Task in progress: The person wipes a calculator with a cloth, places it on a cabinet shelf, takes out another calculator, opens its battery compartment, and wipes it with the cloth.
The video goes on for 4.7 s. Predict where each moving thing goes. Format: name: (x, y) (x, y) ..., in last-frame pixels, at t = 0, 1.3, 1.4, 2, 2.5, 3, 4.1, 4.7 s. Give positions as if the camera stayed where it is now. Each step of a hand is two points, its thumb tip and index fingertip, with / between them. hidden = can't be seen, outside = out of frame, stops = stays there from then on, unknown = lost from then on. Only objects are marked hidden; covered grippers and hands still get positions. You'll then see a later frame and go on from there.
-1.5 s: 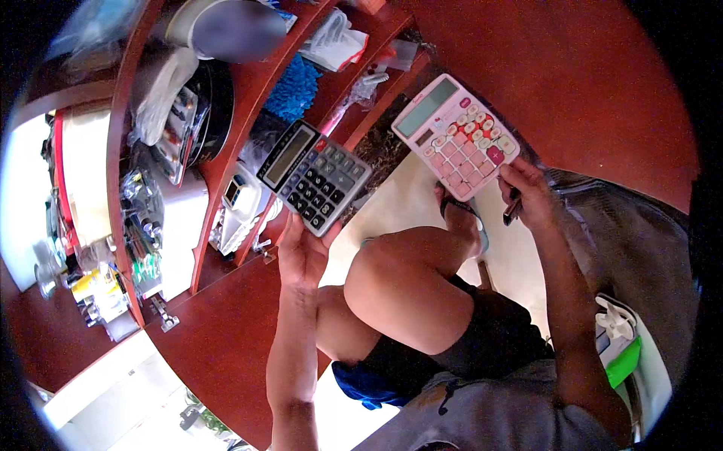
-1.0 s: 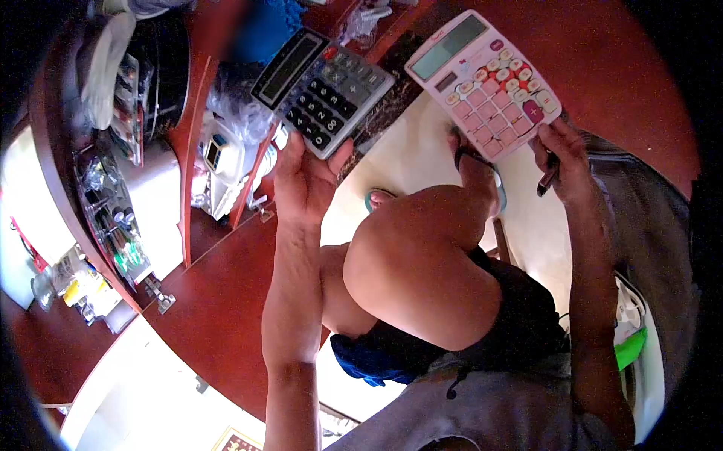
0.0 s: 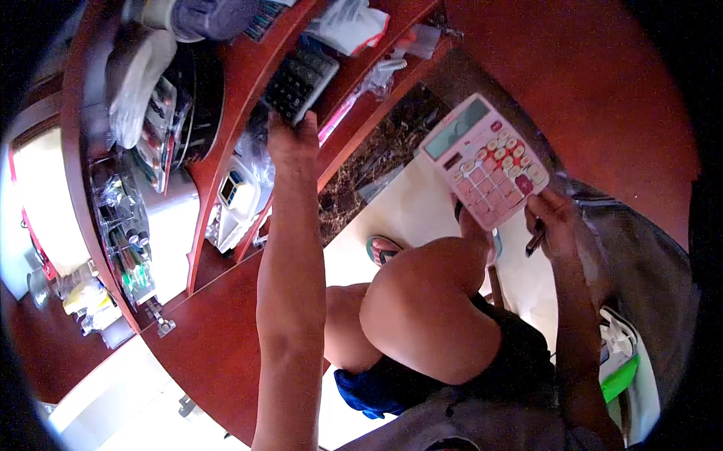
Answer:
pink calculator: (485, 161) (473, 174) (454, 184) outside outside outside hidden hidden
black and silver car key: (535, 239) (538, 267) (533, 284) hidden hidden hidden hidden hidden
left hand: (270, 108)/(280, 94) (280, 226)/(306, 210) (269, 283)/(298, 260) outside outside outside outside outside
right hand: (531, 198)/(524, 192) (531, 218)/(524, 210) (523, 233)/(513, 219) unknown

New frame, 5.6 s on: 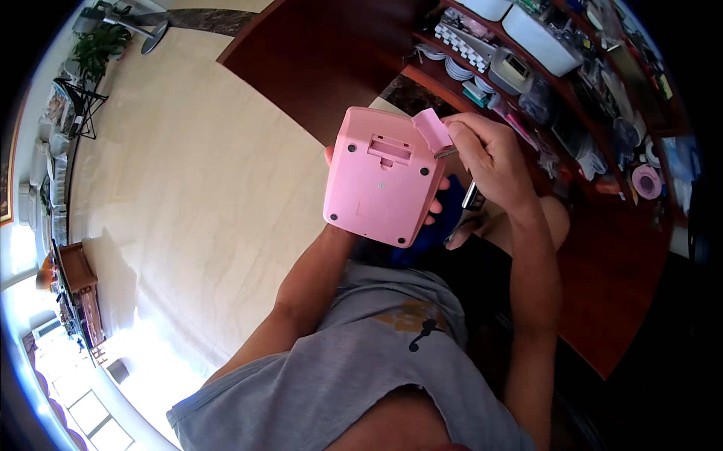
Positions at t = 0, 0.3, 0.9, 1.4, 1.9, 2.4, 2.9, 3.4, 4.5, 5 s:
pink calculator: (384, 178) (380, 180) (387, 178) (391, 178) (395, 175) (401, 183) (394, 173) (397, 172) (403, 173) (410, 178)
black and silver car key: (471, 194) (468, 199) (461, 202) hidden hidden hidden (507, 154) (551, 129) (667, 106) (658, 95)
pink battery cover: (432, 130) (429, 134) (418, 134) (418, 139) (411, 146) hidden hidden hidden hidden hidden
left hand: (318, 144)/(429, 149) (311, 148)/(428, 152) (310, 153)/(429, 152) (323, 145)/(430, 149) (325, 140)/(402, 129) (337, 149)/(416, 133) (325, 146)/(435, 140) (330, 145)/(439, 140) (334, 147)/(445, 153) (345, 150)/(453, 163)
right hand: (455, 124)/(444, 131) (452, 128)/(441, 137) (443, 131)/(435, 129) (439, 138)/(437, 132) (431, 158)/(431, 146) (428, 164)/(439, 153) (519, 146)/(507, 128) (561, 133)/(544, 126) unknown

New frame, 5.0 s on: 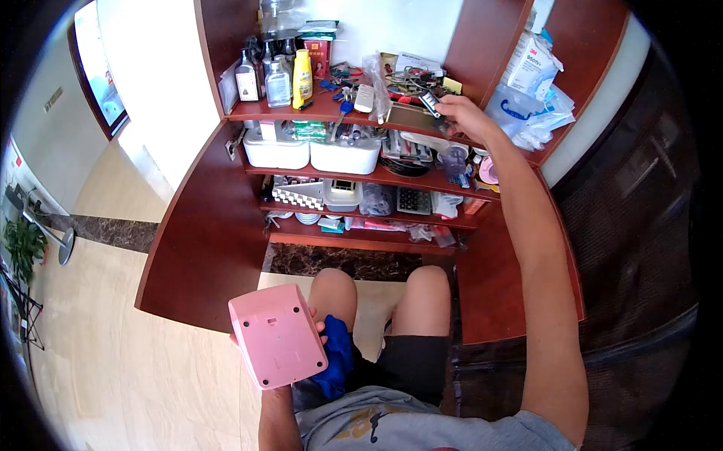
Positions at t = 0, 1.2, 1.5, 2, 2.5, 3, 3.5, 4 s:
red-handled tool: (407, 99) (437, 76) (425, 93) (412, 100) stops
keys with red tag: hidden hidden hidden hidden (409, 86) (415, 89) (416, 99) (416, 92)
right hand: (436, 105)/(435, 112) (439, 91)/(445, 91) (437, 108)/(439, 109) (433, 97)/(440, 98) (416, 94)/(415, 97) (423, 88)/(422, 92) (418, 102)/(423, 99) (414, 96)/(416, 99)

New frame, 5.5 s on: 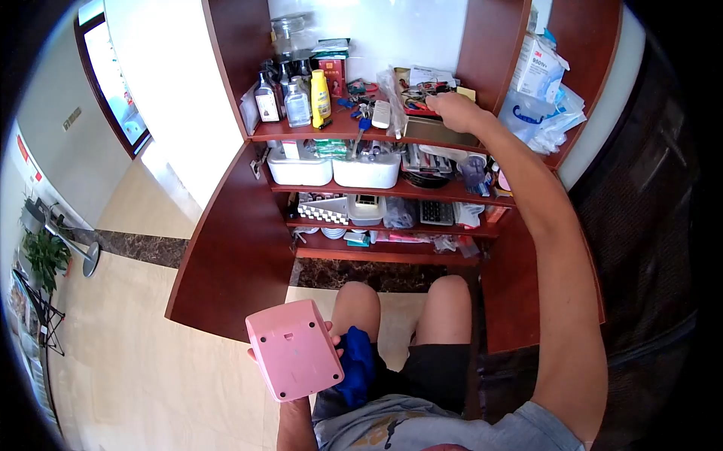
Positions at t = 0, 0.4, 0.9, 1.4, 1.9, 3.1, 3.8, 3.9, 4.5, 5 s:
pink calculator: (295, 350) (296, 349) (296, 351) (284, 351) (280, 356) (297, 341) (324, 359) (328, 359) (333, 361) (337, 363)
blue cloth: (357, 365) (357, 365) (357, 365) (357, 365) (359, 352) (316, 352) (300, 333) (306, 327) (307, 331) (312, 330)
left hand: (244, 353)/(318, 322) (246, 353)/(319, 321) (247, 350)/(313, 317) (238, 359)/(294, 319) (236, 363)/(287, 324) (253, 345)/(290, 319) (296, 353)/(326, 325) (303, 354)/(331, 326) (307, 348)/(341, 332) (313, 355)/(350, 336)
right hand: (444, 113)/(436, 108) (439, 120)/(438, 112) (431, 121)/(431, 106) (374, 329)/(375, 332) (377, 340)/(367, 335) (324, 365)/(320, 347) (323, 335)/(311, 321) (324, 332)/(309, 320) (331, 333)/(315, 328) (332, 323)/(310, 316)

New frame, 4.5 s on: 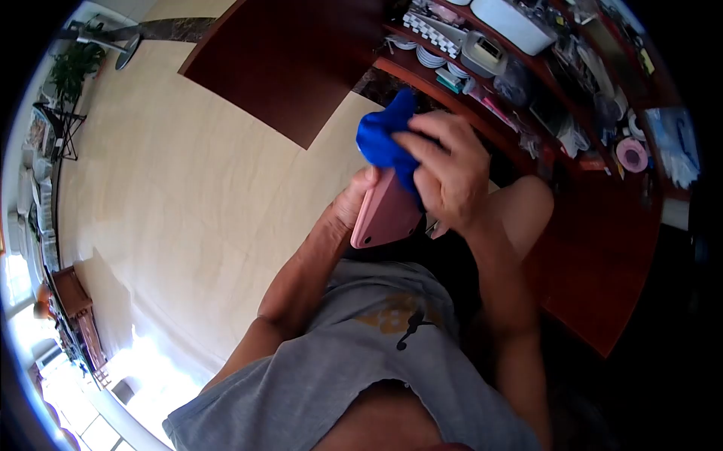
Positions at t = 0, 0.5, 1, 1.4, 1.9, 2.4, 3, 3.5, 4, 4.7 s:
pink calculator: (390, 194) (395, 200) (408, 192) (403, 186) (398, 188) (399, 190) (403, 201) (405, 209) (411, 163) (358, 128)
blue cloth: (387, 135) (394, 138) (444, 148) (443, 147) (427, 150) (433, 153) (431, 159) (417, 160) (377, 180) (384, 162)
left hand: (370, 161)/(414, 162) (375, 175)/(424, 174) (409, 189)/(431, 145) (377, 170)/(422, 154) (357, 173)/(418, 140) (367, 180)/(422, 149) (382, 185)/(439, 170) (389, 141)/(432, 153) (375, 133)/(411, 145) (293, 113)/(394, 88)
right hand: (421, 155)/(403, 136) (430, 141)/(403, 116) (438, 139)/(449, 130) (441, 126)/(445, 115) (433, 143)/(437, 124) (435, 145)/(437, 127) (435, 151)/(429, 129) (424, 174)/(413, 154) (379, 226)/(364, 213) (394, 204)/(391, 188)

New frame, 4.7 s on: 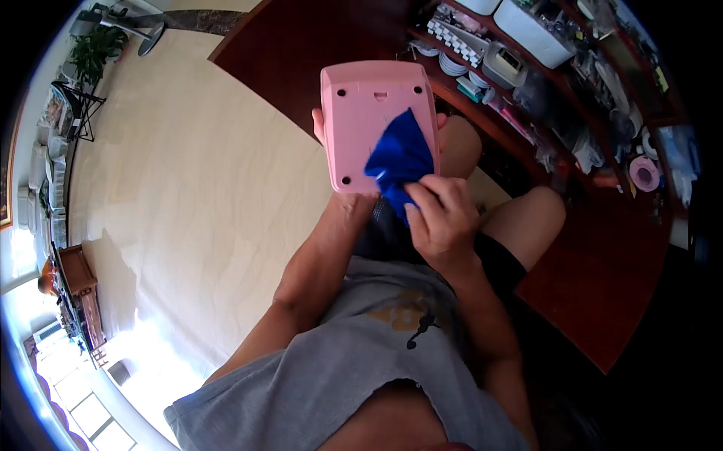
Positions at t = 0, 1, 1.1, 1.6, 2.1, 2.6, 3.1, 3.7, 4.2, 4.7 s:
pink calculator: (378, 126) (414, 154) (416, 156) (413, 175) (407, 171) (407, 169) (403, 161) (404, 144) (422, 140) (457, 152)
blue cloth: (401, 160) (433, 162) (426, 157) (480, 172) (478, 176) (475, 183) (454, 201) (450, 198) (434, 184) (478, 180)
left hand: (317, 107)/(415, 90) (350, 128)/(415, 121) (347, 132)/(409, 121) (339, 140)/(413, 120) (340, 139)/(398, 127) (355, 131)/(413, 122) (347, 128)/(401, 114) (346, 118)/(396, 108) (370, 112)/(430, 109) (472, 164)/(449, 115)
right hand: (408, 202)/(406, 186) (425, 150)/(440, 142) (410, 169)/(423, 160) (490, 140)/(491, 129) (489, 137)/(488, 129) (487, 150)/(486, 140) (452, 212)/(456, 200) (451, 195)/(454, 179) (421, 199)/(425, 187) (513, 137)/(491, 127)

